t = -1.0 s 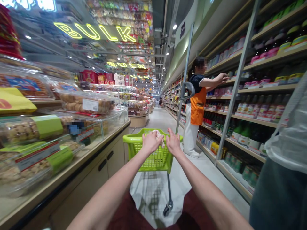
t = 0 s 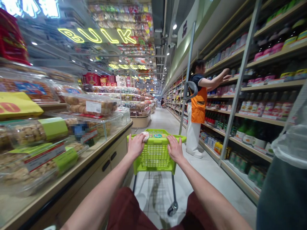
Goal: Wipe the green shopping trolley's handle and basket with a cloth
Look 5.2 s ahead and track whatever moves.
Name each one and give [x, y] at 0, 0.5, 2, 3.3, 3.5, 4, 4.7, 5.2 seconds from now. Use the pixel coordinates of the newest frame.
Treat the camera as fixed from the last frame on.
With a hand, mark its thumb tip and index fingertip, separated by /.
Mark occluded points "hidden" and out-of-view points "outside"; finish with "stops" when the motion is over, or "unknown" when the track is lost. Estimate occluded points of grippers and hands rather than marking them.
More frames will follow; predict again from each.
small white cloth: [145, 135] [153, 135] [168, 130] [180, 136] [168, 132] [181, 133] [180, 132] [159, 134]
left hand: [142, 141]/[145, 136] [149, 140]/[155, 136] [168, 138]/[167, 127] [145, 139]/[144, 136] stops
right hand: [169, 144]/[166, 137] [172, 144]/[169, 137] [166, 136]/[170, 128] [182, 141]/[178, 134] [167, 144]/[163, 137] [184, 143]/[178, 136] [184, 144]/[178, 135] [165, 146]/[158, 136]

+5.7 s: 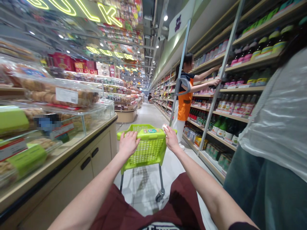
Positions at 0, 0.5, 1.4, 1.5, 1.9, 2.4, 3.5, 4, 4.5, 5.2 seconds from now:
small white cloth: [165, 128] [165, 126] [151, 129] [154, 130] [164, 129] [166, 132] [173, 132] [160, 136] [162, 136] [182, 129]
left hand: [139, 139]/[139, 133] [138, 137]/[137, 135] [147, 139]/[143, 137] [149, 140]/[145, 138] [160, 146]/[158, 138] [156, 143]/[153, 138] [153, 153]/[151, 142] [150, 155]/[150, 143] [150, 154]/[149, 142] [149, 152]/[148, 140]
right hand: [168, 137]/[164, 129] [166, 133]/[162, 127] [157, 139]/[151, 132] [159, 138]/[152, 132] [169, 132]/[165, 128] [172, 139]/[167, 134] [174, 141]/[169, 135] [163, 144]/[158, 139] [162, 142]/[157, 138] [183, 140]/[180, 130]

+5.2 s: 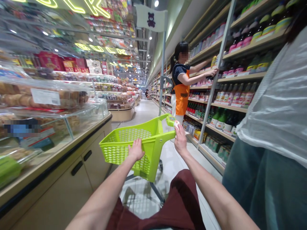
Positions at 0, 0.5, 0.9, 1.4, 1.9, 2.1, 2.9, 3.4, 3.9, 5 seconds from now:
small white cloth: [177, 125] [160, 130] [152, 150] [151, 140] [151, 138] [149, 144] [150, 153] [155, 138] [171, 121] [161, 131]
left hand: [143, 152]/[141, 139] [146, 151]/[144, 137] [144, 154]/[144, 140] [140, 164]/[141, 148] [145, 146]/[146, 143] [147, 145]/[152, 144] [146, 165]/[147, 151] [148, 163]/[150, 148] [146, 160]/[147, 146] [144, 151]/[144, 137]
right hand: [178, 137]/[175, 126] [163, 142]/[157, 137] [157, 160]/[151, 158] [154, 151]/[149, 148] [155, 145]/[150, 137] [149, 153]/[148, 142] [152, 160]/[149, 160] [157, 150]/[153, 147] [173, 134]/[168, 127] [167, 139]/[161, 133]

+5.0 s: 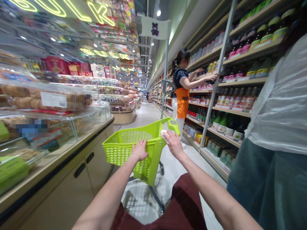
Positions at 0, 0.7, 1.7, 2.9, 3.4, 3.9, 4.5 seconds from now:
small white cloth: [164, 134] [153, 139] [165, 134] [152, 145] [115, 154] [117, 150] [131, 147]
left hand: [147, 154]/[146, 140] [141, 161]/[143, 146] [130, 165]/[135, 149] [153, 145]/[151, 142] [114, 157]/[117, 154] [117, 156]/[122, 152] [128, 155]/[132, 148]
right hand: [169, 142]/[163, 136] [157, 147]/[152, 142] [166, 139]/[163, 133] [158, 147]/[155, 136] [162, 146]/[159, 140] [159, 149]/[156, 142] [160, 147]/[157, 140]

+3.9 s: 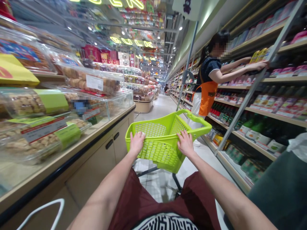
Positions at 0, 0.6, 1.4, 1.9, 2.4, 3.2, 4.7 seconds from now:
small white cloth: [141, 134] [153, 135] [155, 134] [167, 134] [181, 135] [175, 142] [175, 144]
left hand: [141, 139]/[144, 137] [149, 140]/[153, 136] [156, 139]/[157, 134] [165, 140]/[169, 134] [180, 142]/[181, 133] [177, 153]/[177, 149] [162, 159]/[167, 148]
right hand: [180, 141]/[177, 135] [181, 140]/[179, 132] [195, 138]/[194, 127] [193, 140]/[192, 129] [181, 139]/[182, 132] [173, 153]/[174, 143] [179, 151]/[173, 146]

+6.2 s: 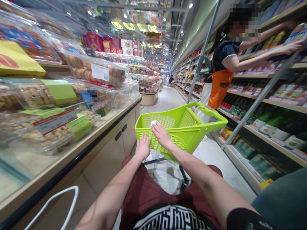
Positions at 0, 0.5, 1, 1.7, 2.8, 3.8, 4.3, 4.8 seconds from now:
small white cloth: [154, 124] [141, 129] [140, 135] [141, 136] [161, 139] [181, 127] [198, 124] [210, 122]
left hand: [147, 148]/[149, 137] [137, 148]/[137, 137] [140, 142]/[140, 139] [136, 147]/[136, 138] [155, 147]/[158, 137] [174, 147]/[176, 135] [183, 145]/[187, 134] [189, 146]/[193, 134]
right hand: [155, 135]/[150, 131] [143, 139]/[139, 135] [142, 144]/[137, 139] [142, 144]/[140, 142] [163, 147]/[160, 145] [182, 138]/[178, 133] [200, 135]/[193, 130] [212, 134]/[206, 127]

